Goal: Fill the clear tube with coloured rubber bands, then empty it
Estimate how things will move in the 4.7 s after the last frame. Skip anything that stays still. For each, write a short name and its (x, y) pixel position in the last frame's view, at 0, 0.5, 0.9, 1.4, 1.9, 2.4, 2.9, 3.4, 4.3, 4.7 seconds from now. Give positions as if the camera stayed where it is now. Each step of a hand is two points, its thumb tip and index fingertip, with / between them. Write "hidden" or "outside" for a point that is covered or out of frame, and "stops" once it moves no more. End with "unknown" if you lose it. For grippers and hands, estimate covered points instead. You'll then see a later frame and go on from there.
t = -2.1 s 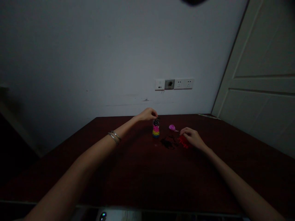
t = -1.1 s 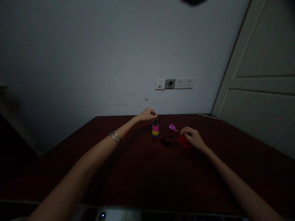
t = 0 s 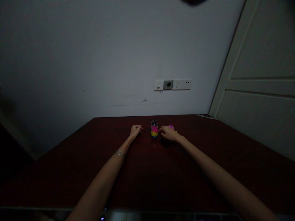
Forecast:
bunch of black rubber bands: hidden (162, 142) (162, 142) (159, 122) (154, 121) (155, 122) (155, 123) (156, 122) hidden hidden
right hand: (162, 134)/(158, 133) (162, 145)/(162, 143) (165, 143)/(163, 145) (161, 123)/(160, 123) (154, 120)/(153, 121) (153, 120)/(154, 121) (149, 116)/(156, 123) (150, 113)/(154, 120) (155, 119)/(153, 118) (166, 125)/(165, 125)

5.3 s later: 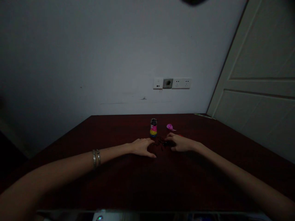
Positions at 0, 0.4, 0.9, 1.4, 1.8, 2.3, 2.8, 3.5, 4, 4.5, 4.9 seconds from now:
bunch of black rubber bands: (168, 144) (165, 143) (165, 139) (161, 122) (155, 116) (154, 119) (155, 121) hidden hidden hidden hidden
left hand: (154, 157)/(155, 144) (143, 132)/(140, 135) (136, 124)/(135, 128) (134, 126)/(133, 129) (134, 126)/(134, 129) (134, 126)/(134, 129) (135, 126)/(134, 128) (135, 126)/(134, 129) (147, 134)/(145, 134) (149, 135)/(148, 134) (147, 135)/(146, 135)
right hand: (172, 149)/(164, 142) (170, 145)/(166, 144) (168, 140)/(166, 140) (163, 124)/(162, 124) (157, 117)/(155, 118) (156, 119)/(153, 119) (155, 120)/(154, 122) (151, 116)/(153, 119) (169, 122)/(163, 122) (170, 134)/(166, 134) (168, 138)/(164, 135)

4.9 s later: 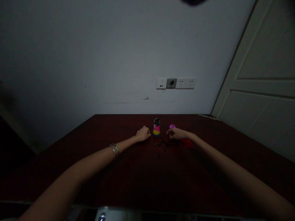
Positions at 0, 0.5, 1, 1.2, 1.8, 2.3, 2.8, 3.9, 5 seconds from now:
bunch of black rubber bands: hidden hidden (164, 145) (163, 145) (163, 143) (159, 119) (157, 120) (158, 119) hidden
left hand: (150, 135)/(149, 135) (158, 147)/(159, 146) (147, 125)/(144, 131) (141, 123)/(140, 129) (136, 123)/(137, 128) (137, 125)/(138, 130) stops
right hand: (171, 138)/(167, 136) (169, 145)/(163, 139) (163, 149)/(166, 145) (166, 148)/(164, 146) (167, 145)/(163, 145) (162, 119)/(159, 119) (157, 119)/(154, 118) (157, 119)/(157, 117) unknown

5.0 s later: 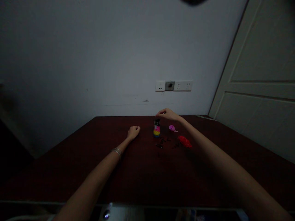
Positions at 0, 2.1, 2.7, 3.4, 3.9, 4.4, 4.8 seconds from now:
black rubber band: hidden hidden hidden hidden (154, 140) (149, 121) (156, 116)
left hand: (139, 127)/(139, 132) (160, 129)/(161, 125) (154, 132)/(158, 125) (154, 141)/(153, 139) (154, 141)/(153, 140) (148, 121)/(148, 122) (154, 117)/(155, 117)

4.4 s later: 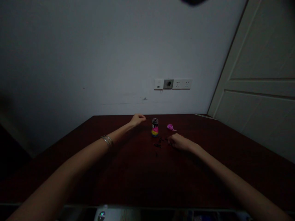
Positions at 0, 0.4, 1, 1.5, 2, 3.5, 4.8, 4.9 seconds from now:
black rubber band: (147, 120) (154, 115) hidden hidden hidden hidden hidden hidden
bunch of black rubber bands: (170, 144) (170, 144) (169, 144) (164, 128) (153, 114) hidden hidden hidden
left hand: (146, 120)/(146, 121) (152, 116)/(153, 116) (149, 113)/(149, 114) (135, 125)/(136, 125) (133, 125)/(135, 126) (140, 131)/(139, 131) (156, 147)/(158, 146) (156, 147)/(157, 146)
right hand: (175, 144)/(170, 145) (175, 145)/(171, 145) (175, 144)/(170, 145) (170, 129)/(165, 128) (156, 116)/(153, 113) (170, 127)/(165, 127) (165, 144)/(159, 142) (164, 144)/(159, 141)

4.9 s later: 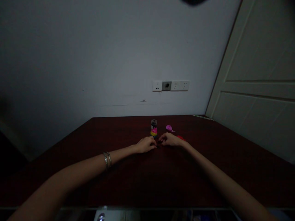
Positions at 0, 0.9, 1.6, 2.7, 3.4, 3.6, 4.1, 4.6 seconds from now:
bunch of black rubber bands: (157, 145) (154, 116) (154, 120) hidden hidden hidden hidden hidden
bunch of black rubber bands: hidden hidden hidden (161, 139) (160, 140) (160, 141) (158, 121) (155, 119)
left hand: (156, 148)/(157, 147) (152, 117)/(153, 118) (153, 118)/(153, 119) (137, 123)/(140, 128) stops
right hand: (163, 145)/(159, 142) (162, 145)/(158, 142) (161, 144)/(159, 142) (164, 137)/(161, 135) (163, 143)/(160, 143) (163, 143)/(160, 144) (161, 123)/(158, 123) (157, 119)/(154, 119)

